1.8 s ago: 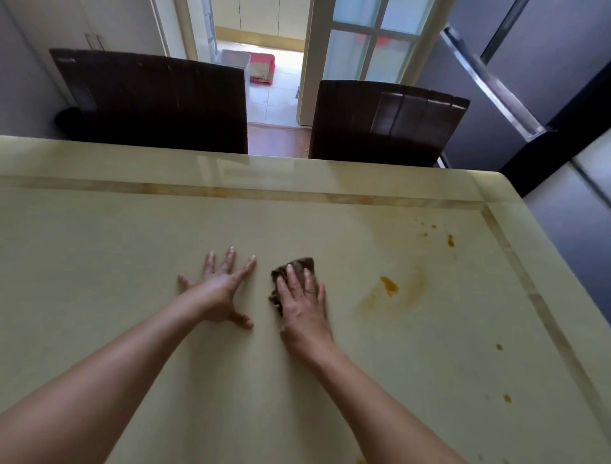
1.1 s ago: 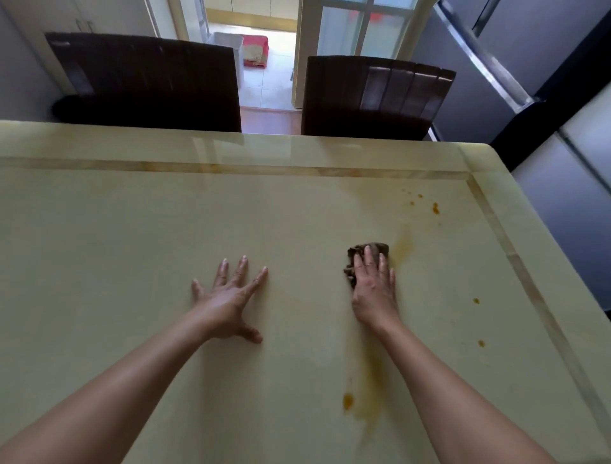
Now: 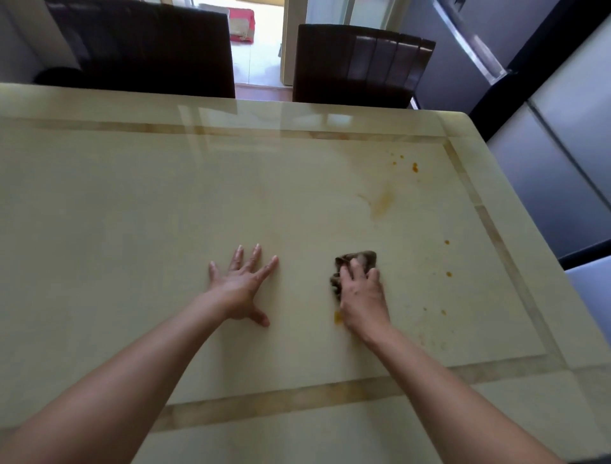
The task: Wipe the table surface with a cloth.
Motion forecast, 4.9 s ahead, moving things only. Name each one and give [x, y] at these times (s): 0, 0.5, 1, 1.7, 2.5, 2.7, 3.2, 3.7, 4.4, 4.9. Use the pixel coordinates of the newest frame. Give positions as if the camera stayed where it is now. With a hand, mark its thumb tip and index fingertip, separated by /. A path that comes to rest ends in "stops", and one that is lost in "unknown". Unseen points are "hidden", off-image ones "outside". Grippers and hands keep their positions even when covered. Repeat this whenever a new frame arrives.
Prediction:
brown cleaning cloth: [353, 270] [307, 329] [364, 343] [398, 428] [404, 456] [470, 443] [457, 400] [473, 344] [379, 335] [468, 285]
left hand: [268, 323]/[275, 254] [254, 400]/[269, 309] [252, 407]/[267, 317] outside/[298, 367] [324, 460]/[329, 359] [371, 446]/[366, 350] [386, 423]/[371, 333] [385, 423]/[370, 333] [360, 361]/[349, 284] [359, 325]/[345, 256]
right hand: [350, 284]/[345, 260] [316, 349]/[300, 319] [360, 364]/[353, 336] [406, 428]/[393, 400] outside/[398, 441] [482, 457]/[461, 424] [474, 419]/[449, 395] [486, 365]/[463, 330] [399, 382]/[374, 357] [466, 307]/[458, 284]

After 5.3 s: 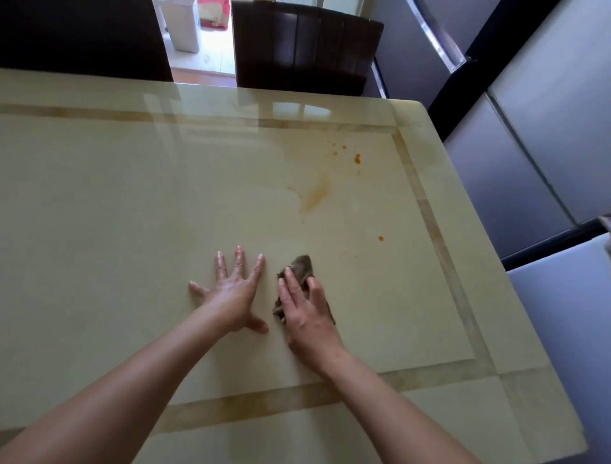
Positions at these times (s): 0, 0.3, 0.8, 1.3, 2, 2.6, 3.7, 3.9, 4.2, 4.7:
brown cleaning cloth: [297, 281] [362, 246] [352, 248] [307, 202] [286, 195] [365, 162] [367, 138] [347, 134] [266, 118] [341, 104]
left hand: [269, 329]/[262, 254] [267, 329]/[261, 255] [267, 328]/[260, 253] [280, 258]/[266, 192] [280, 251]/[258, 187] [294, 208]/[273, 156] [288, 184]/[262, 139] [288, 184]/[260, 135] [287, 183]/[260, 134] [310, 172]/[297, 126]
right hand: [297, 336]/[289, 295] [359, 266]/[353, 235] [345, 279]/[340, 252] [306, 221]/[294, 194] [284, 228]/[273, 191] [365, 180]/[361, 154] [368, 155]/[362, 132] [344, 150]/[341, 127] [266, 134]/[255, 115] [338, 117]/[335, 99]

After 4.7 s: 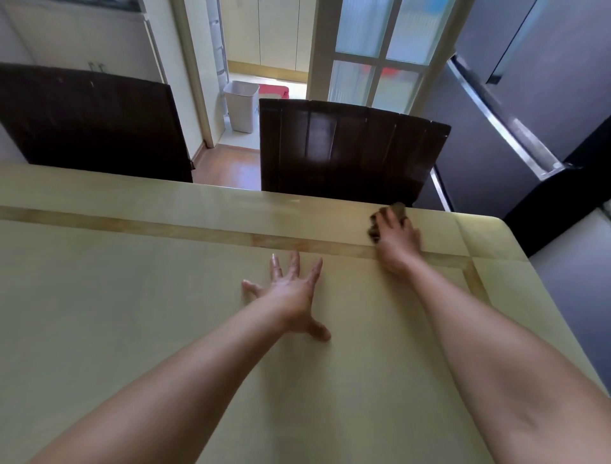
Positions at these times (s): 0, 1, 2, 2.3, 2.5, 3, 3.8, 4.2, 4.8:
brown cleaning cloth: [387, 220] [405, 214] [416, 302] [479, 296] [557, 329] [469, 397] outside outside outside
left hand: [330, 334]/[320, 255] [375, 331]/[364, 257] [421, 369]/[406, 280] [426, 427]/[410, 323] [420, 427]/[408, 324] outside/[416, 343] outside/[412, 396] outside/[431, 444] outside
right hand: [382, 237]/[379, 211] [406, 233]/[395, 206] [415, 346]/[404, 293] [485, 324]/[466, 281] [561, 361]/[547, 312] [475, 451]/[455, 376] outside/[594, 446] outside outside

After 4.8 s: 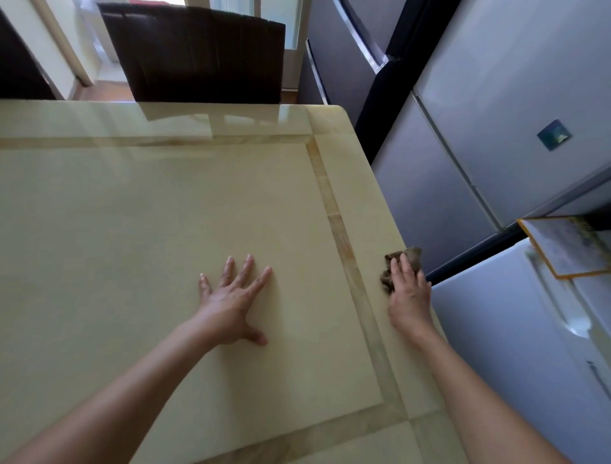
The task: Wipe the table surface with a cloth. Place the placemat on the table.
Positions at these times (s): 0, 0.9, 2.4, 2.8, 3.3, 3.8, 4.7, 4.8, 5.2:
brown cleaning cloth: [401, 267] [412, 331] outside outside outside outside hidden hidden hidden
left hand: [265, 339]/[268, 262] [252, 455]/[262, 351] outside/[287, 436] outside/[322, 457] outside/[323, 463] outside unknown
right hand: [399, 293]/[397, 257] [429, 357]/[415, 318] outside outside outside unknown

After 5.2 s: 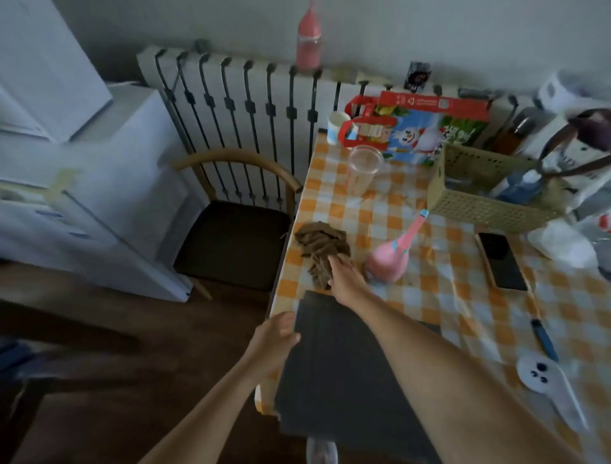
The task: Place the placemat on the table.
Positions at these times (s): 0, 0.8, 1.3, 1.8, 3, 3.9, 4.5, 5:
brown cleaning cloth: [326, 266] [337, 272] [337, 272] hidden hidden hidden hidden hidden
stack of gray placemats: [358, 375] [363, 372] [361, 377] [309, 344] outside outside outside outside
left hand: [297, 333]/[293, 309] [300, 344]/[291, 340] [311, 354]/[301, 346] [240, 347]/[242, 328] outside outside outside unknown
right hand: [334, 277]/[331, 255] [439, 392]/[439, 394] [431, 395]/[432, 395] [380, 335]/[385, 323] outside outside outside outside

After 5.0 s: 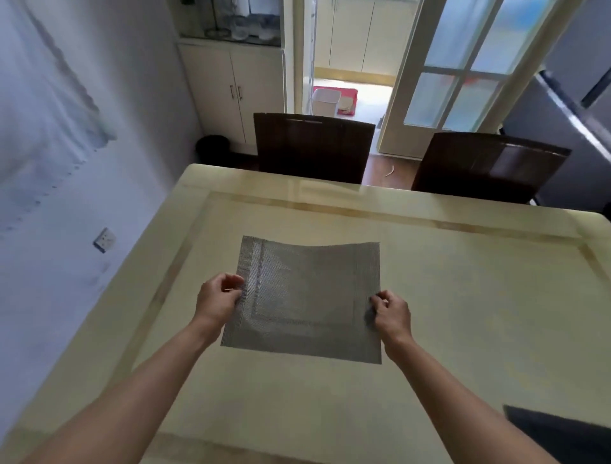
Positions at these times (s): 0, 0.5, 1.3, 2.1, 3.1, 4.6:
gray woven placemat: [306, 298] [285, 285] [274, 258] [269, 255] [224, 221] [224, 221]
left hand: [238, 293]/[243, 284] [206, 276]/[211, 249] [201, 245]/[198, 229] [200, 243]/[205, 230] [489, 408]/[481, 387] [536, 376]/[537, 373]
right hand: [371, 297]/[367, 304] [310, 286]/[319, 257] [299, 249]/[302, 232] [296, 253]/[296, 246] [567, 427]/[560, 401] outside

